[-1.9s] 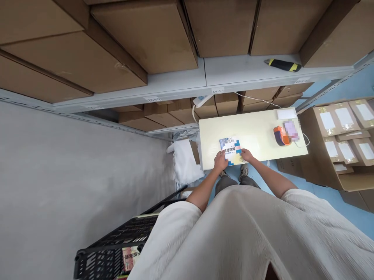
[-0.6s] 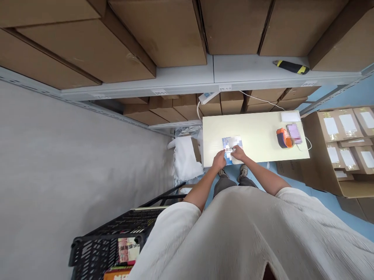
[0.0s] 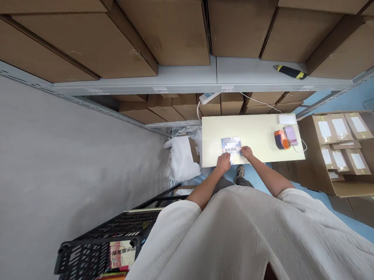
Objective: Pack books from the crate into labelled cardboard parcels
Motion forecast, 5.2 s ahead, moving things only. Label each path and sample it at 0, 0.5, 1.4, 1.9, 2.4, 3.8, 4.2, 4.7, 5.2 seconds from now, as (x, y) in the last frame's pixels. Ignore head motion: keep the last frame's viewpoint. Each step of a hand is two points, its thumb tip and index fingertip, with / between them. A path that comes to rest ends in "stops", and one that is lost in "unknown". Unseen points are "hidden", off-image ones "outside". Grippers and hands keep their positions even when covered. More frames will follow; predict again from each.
small stack of blue and white books: (232, 150) (235, 148) (239, 143) (232, 145) (233, 145) (227, 143) (227, 142) (225, 142) (213, 133)
left hand: (228, 161)/(231, 156) (233, 158)/(234, 152) (239, 149)/(238, 145) (227, 151)/(225, 147) (229, 154)/(227, 148) (222, 146)/(218, 143) (221, 151)/(219, 146) (221, 153)/(219, 147) (214, 148)/(214, 140)
right hand: (241, 151)/(241, 149) (244, 148)/(244, 148) (242, 136)/(241, 142) (232, 144)/(232, 146) (243, 147)/(242, 144) (234, 146)/(234, 146) (235, 148)/(236, 146) (233, 147)/(234, 146) (221, 137)/(222, 136)

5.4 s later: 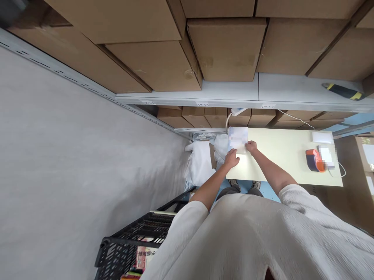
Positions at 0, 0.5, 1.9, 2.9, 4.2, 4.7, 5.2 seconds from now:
left hand: (239, 158)/(238, 150) (239, 160)/(237, 152) (244, 238)/(235, 229) outside outside outside outside
right hand: (244, 145)/(245, 144) (247, 147)/(247, 146) (244, 217)/(240, 213) outside outside outside outside

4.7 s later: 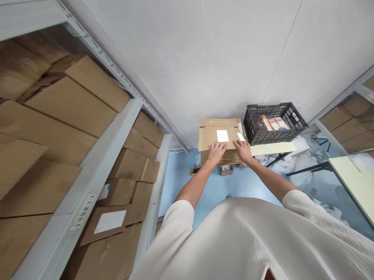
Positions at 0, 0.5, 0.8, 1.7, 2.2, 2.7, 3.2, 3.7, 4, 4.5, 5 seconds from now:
brown cardboard box with white labels: (222, 135) (219, 139) (221, 140) (219, 139) (232, 127) (295, 129) outside outside outside outside outside
left hand: (223, 151)/(228, 146) (218, 157)/(223, 153) (221, 159)/(225, 157) (217, 157)/(222, 151) (229, 146)/(236, 139) (280, 145)/(288, 142) (351, 169)/(358, 170) outside (370, 179)/outside (360, 179)/(365, 185) (359, 178)/(361, 182)
right hand: (237, 149)/(232, 141) (234, 154)/(229, 147) (235, 157)/(230, 151) (234, 152)/(228, 145) (248, 142)/(242, 132) (303, 149)/(299, 138) outside outside outside (373, 197)/outside outside

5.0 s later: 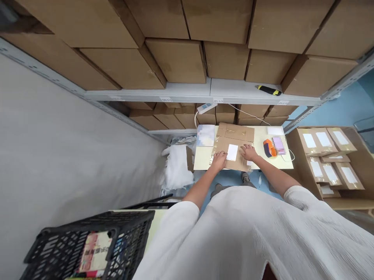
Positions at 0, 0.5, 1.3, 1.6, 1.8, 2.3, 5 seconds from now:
brown cardboard box with white labels: (233, 147) (234, 144) (231, 144) (231, 144) (232, 145) (228, 144) (232, 136)
left hand: (224, 159)/(228, 156) (230, 160)/(229, 156) (232, 164)/(228, 161) (232, 163)/(228, 160) (232, 162)/(227, 157) (214, 157)/(212, 149) (207, 130)/(207, 135)
right hand: (242, 153)/(241, 147) (243, 138)/(241, 133) (239, 136)/(239, 128) (238, 135)/(238, 126) (239, 136)/(239, 125) (241, 141)/(246, 130) (259, 125)/(260, 125)

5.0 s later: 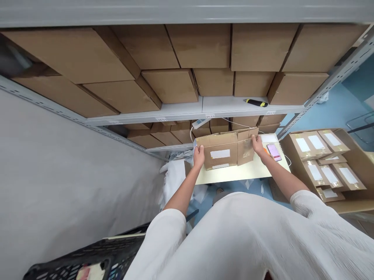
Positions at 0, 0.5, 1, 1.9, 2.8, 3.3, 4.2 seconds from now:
brown cardboard box with white labels: (227, 148) (238, 154) (243, 154) (241, 153) (240, 153) (236, 155) (242, 155)
left hand: (202, 145)/(202, 149) (215, 154)/(216, 151) (222, 154)/(220, 152) (226, 148)/(219, 142) (227, 152)/(224, 145) (222, 154)/(220, 147) (234, 155)/(231, 146)
right hand: (252, 135)/(253, 134) (258, 134)/(252, 134) (261, 136)/(262, 142) (259, 134)/(259, 130) (254, 144)/(253, 139) (250, 148)/(251, 141) unknown

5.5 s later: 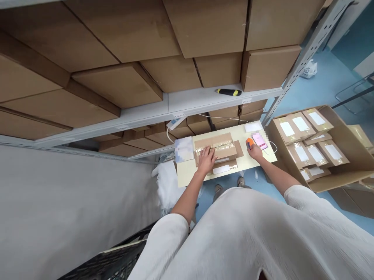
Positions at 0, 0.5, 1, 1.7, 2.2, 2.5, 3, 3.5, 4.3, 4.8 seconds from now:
orange and blue tape dispenser: (250, 144) (250, 145) (219, 132) (215, 143) (221, 143) (218, 144) (204, 146) (196, 148) stops
left hand: (218, 155)/(216, 148) (217, 155)/(216, 149) (211, 155)/(215, 149) (210, 155)/(213, 150) (215, 140)/(210, 139) (212, 142)/(206, 139) (197, 144)/(189, 142) (191, 151)/(184, 149) (197, 154)/(195, 151) (204, 156)/(198, 141)
right hand: (248, 149)/(249, 148) (249, 152)/(249, 147) (232, 132)/(230, 128) (225, 148)/(224, 138) (229, 149)/(226, 141) (227, 148)/(224, 139) (220, 148)/(218, 141) (213, 150)/(215, 142) stops

